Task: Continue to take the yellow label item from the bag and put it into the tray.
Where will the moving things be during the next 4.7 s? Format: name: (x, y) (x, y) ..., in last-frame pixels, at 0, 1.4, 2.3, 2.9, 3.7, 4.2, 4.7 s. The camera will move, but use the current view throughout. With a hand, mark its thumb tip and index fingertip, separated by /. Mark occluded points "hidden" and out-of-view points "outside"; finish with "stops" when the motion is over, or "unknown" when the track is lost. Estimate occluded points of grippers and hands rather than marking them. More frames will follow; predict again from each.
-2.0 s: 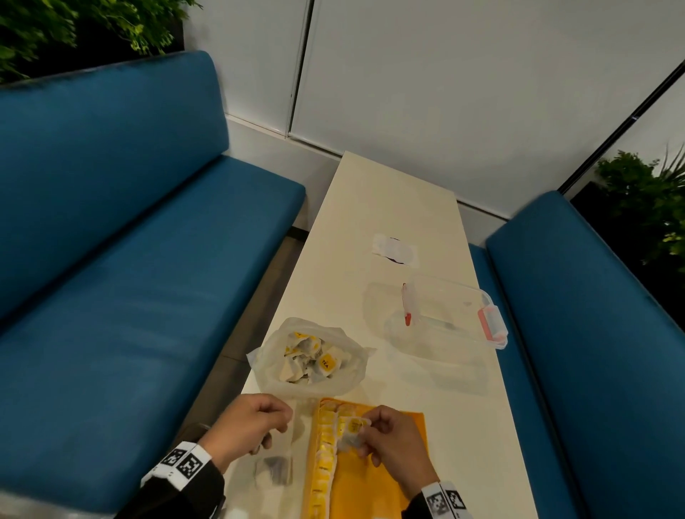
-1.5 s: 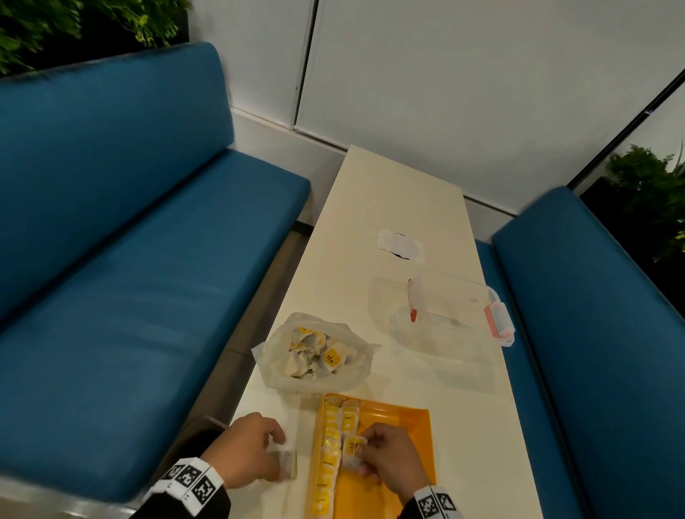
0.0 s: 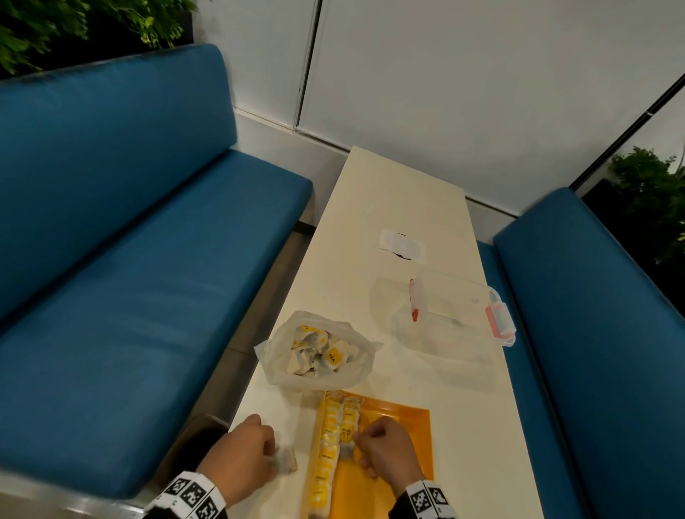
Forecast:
yellow label tea bag: (286, 460) (331, 422) (351, 427) (367, 443) (348, 448) stops
yellow label tea bag: hidden hidden hidden hidden hidden (303, 431) (321, 428)
left hand: (281, 462)/(275, 455) (325, 424)/(324, 414) (356, 435)/(355, 427) (329, 437)/(325, 417) (330, 445)/(329, 398) (322, 390)/(331, 414) (321, 386)/(343, 405)
right hand: (356, 435)/(364, 437) (333, 421)/(334, 422) (356, 428)/(361, 427) (370, 444)/(374, 446) (349, 442)/(353, 442) (348, 417)/(350, 411) (318, 442)/(313, 419)

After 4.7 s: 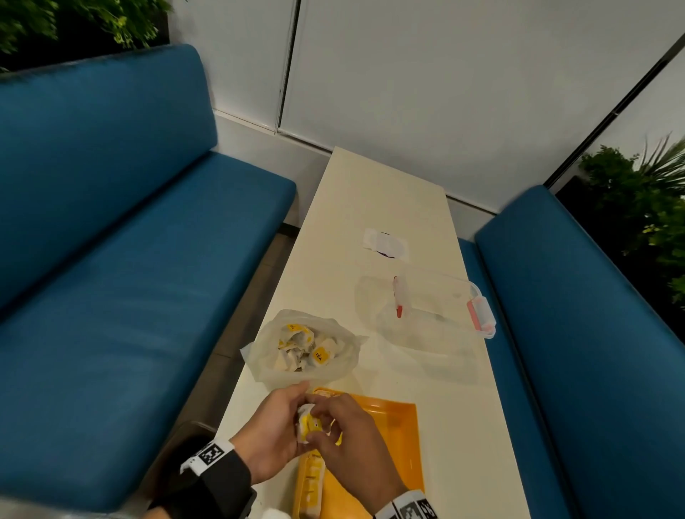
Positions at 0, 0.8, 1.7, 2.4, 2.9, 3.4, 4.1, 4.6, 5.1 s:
yellow label tea bag: (309, 425) (308, 428) (347, 405) (335, 464) (333, 462) stops
yellow label tea bag: hidden hidden hidden hidden hidden (287, 435) (307, 415) (324, 416) (327, 410)
left hand: (309, 384)/(331, 402) (317, 409)/(334, 411) (337, 416)/(335, 414) (320, 444)/(300, 444) (321, 442)/(304, 443) (302, 410)/(307, 422) (307, 390)/(328, 407) (313, 403)/(325, 405) (317, 426)/(329, 412)
right hand: (307, 439)/(301, 416) (324, 429)/(337, 422) (352, 407)/(355, 409) (337, 464)/(344, 459) (332, 457)/(343, 449) (339, 430)/(348, 421) (311, 429)/(306, 421) (334, 419)/(337, 406) (339, 408)/(338, 405)

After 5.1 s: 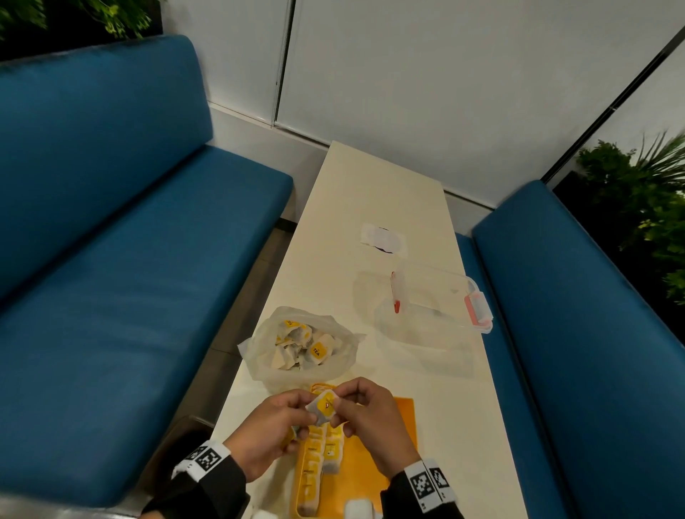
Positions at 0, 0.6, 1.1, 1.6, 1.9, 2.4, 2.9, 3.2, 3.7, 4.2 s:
yellow label tea bag: (324, 406) (329, 403) (340, 450) (331, 469) (330, 467) stops
yellow label tea bag: (293, 433) hidden hidden hidden hidden (280, 443) (297, 430) (302, 423) (319, 421) (331, 406)
left hand: (315, 422)/(326, 408) (329, 414)/(328, 409) (320, 436)/(301, 421) (316, 436)/(302, 418) (316, 436)/(303, 419) (298, 402)/(304, 420) (300, 384)/(320, 405) (315, 386)/(329, 405) (314, 425)/(323, 410) (328, 414)/(330, 423)
right hand: (336, 403)/(335, 400) (337, 402)/(335, 401) (347, 444)/(349, 444) (334, 467)/(338, 461) (335, 464)/(340, 456) (334, 443)/(337, 433) (286, 454)/(292, 418) (312, 419)/(304, 410) (343, 438)/(321, 413) (336, 406)/(336, 405)

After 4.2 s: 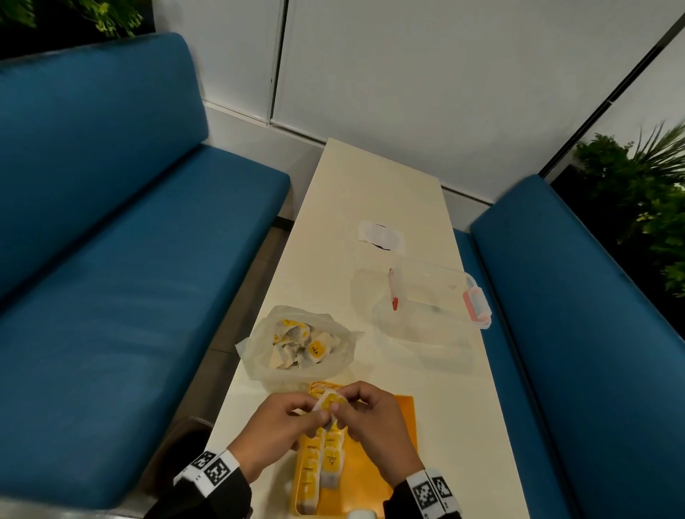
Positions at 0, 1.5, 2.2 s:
yellow label tea bag: (330, 405) (332, 479) (331, 475)
left hand: (327, 413)/(329, 422) (315, 450)/(311, 415) (313, 447)/(309, 415)
right hand: (334, 405)/(335, 404) (334, 464)/(343, 439) (330, 477)/(342, 451)

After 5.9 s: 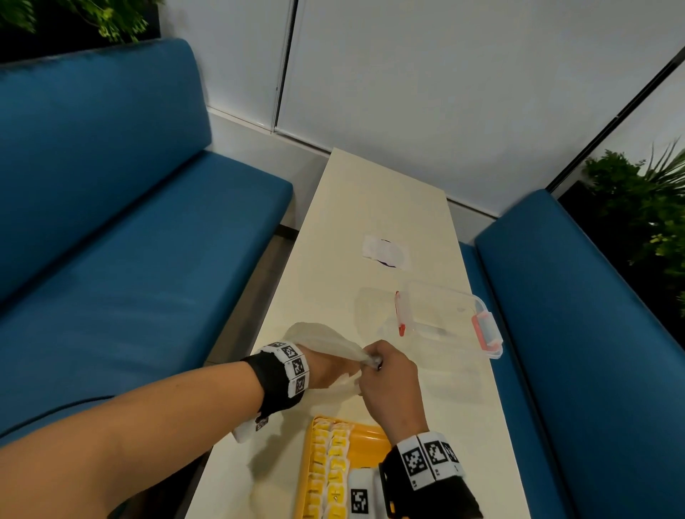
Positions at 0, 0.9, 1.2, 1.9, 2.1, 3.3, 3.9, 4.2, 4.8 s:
translucent plastic bag: (323, 345) (311, 346) (313, 347) (317, 358) (313, 378) stops
bunch of tea bags: hidden (323, 371) (325, 376) (303, 386) (291, 398) (298, 445) (282, 445) (276, 458) outside
yellow label tea bag: hidden hidden hidden hidden hidden hidden (314, 485) (334, 475) (361, 513)
left hand: (365, 372)/(353, 357) (331, 355)/(344, 360) (349, 364)/(351, 369) (319, 361)/(326, 368) (298, 375)/(311, 377) (305, 419)/(314, 420) (288, 418)/(297, 418) (281, 430)/(290, 428) (301, 506)/(307, 510)
right hand: (370, 366)/(358, 358) (350, 368)/(344, 360) (350, 363)/(344, 359) (354, 377)/(350, 367) (356, 398)/(369, 365) (311, 486)/(309, 478) (332, 470)/(318, 469) (353, 474)/(337, 470) (367, 515)/(370, 513)

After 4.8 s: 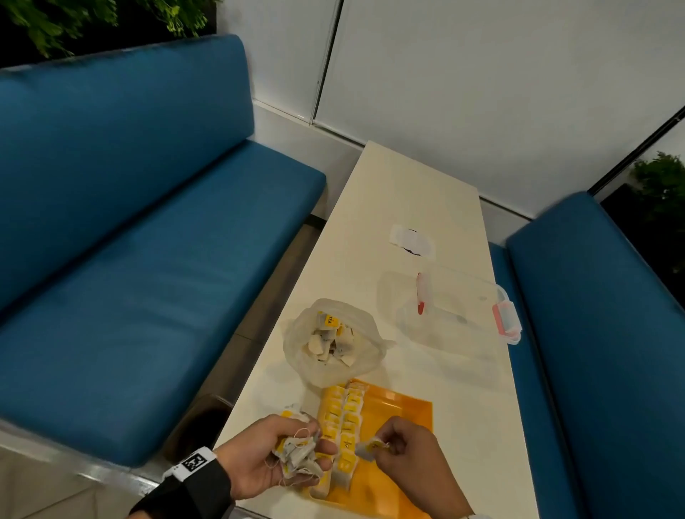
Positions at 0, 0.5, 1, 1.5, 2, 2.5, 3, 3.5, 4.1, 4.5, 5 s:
bunch of tea bags: (296, 450) (297, 454) (295, 460) (297, 464) (293, 445) (303, 431) (299, 433) (298, 437) (303, 441) stops
yellow label tea bag: (369, 448) (350, 486) (340, 492) (337, 491) (340, 482) (340, 482) (340, 482) (340, 482) (340, 482) hidden hidden
yellow label tea bag: hidden hidden hidden hidden hidden (329, 435) (353, 423) (363, 442) (354, 473) (344, 487) (343, 489)
left hand: (316, 435)/(322, 439) (315, 438)/(318, 440) (313, 442)/(318, 444) (312, 448)/(316, 449) (309, 425)/(316, 429) (320, 410)/(325, 414) (314, 412)/(320, 413) (313, 415)/(321, 416) (320, 419)/(331, 429) stops
right hand: (374, 455)/(377, 453) (355, 487)/(352, 481) (346, 487)/(358, 477) (337, 493)/(344, 483) (340, 460)/(339, 449) (334, 435)/(336, 436) (365, 427)/(374, 429) (369, 454)/(373, 443) (362, 470)/(364, 466) (350, 487)/(351, 473) (350, 488)/(339, 476)

